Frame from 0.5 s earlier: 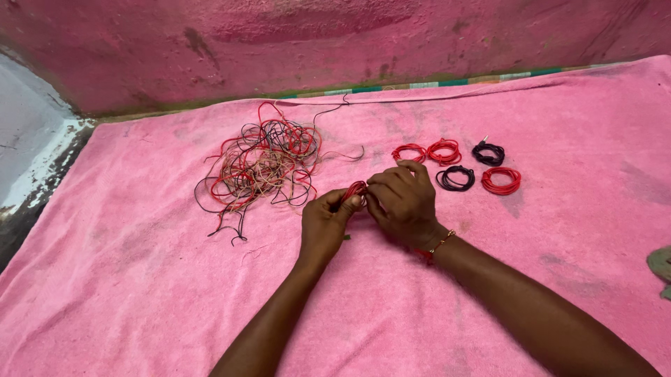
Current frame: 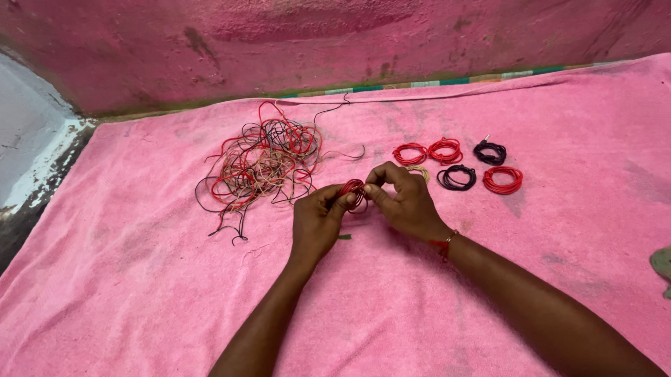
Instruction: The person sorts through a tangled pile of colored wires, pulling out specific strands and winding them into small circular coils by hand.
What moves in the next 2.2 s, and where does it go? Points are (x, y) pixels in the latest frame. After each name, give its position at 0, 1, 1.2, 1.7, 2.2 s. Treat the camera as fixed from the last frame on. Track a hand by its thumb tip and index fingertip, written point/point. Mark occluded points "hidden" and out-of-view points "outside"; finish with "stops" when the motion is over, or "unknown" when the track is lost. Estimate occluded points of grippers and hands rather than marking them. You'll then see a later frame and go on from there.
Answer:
red and black wire coil: (355, 195) (371, 200) (369, 201) (368, 204) (377, 205)
left hand: (354, 195)/(355, 189) (373, 209)/(371, 196) (374, 211)/(365, 201) (364, 203)/(357, 182) (366, 210)/(372, 194)
right hand: (367, 186)/(370, 182) (385, 174)/(382, 179) (380, 179)/(379, 181) (371, 185)/(367, 188) (374, 180)/(370, 166)

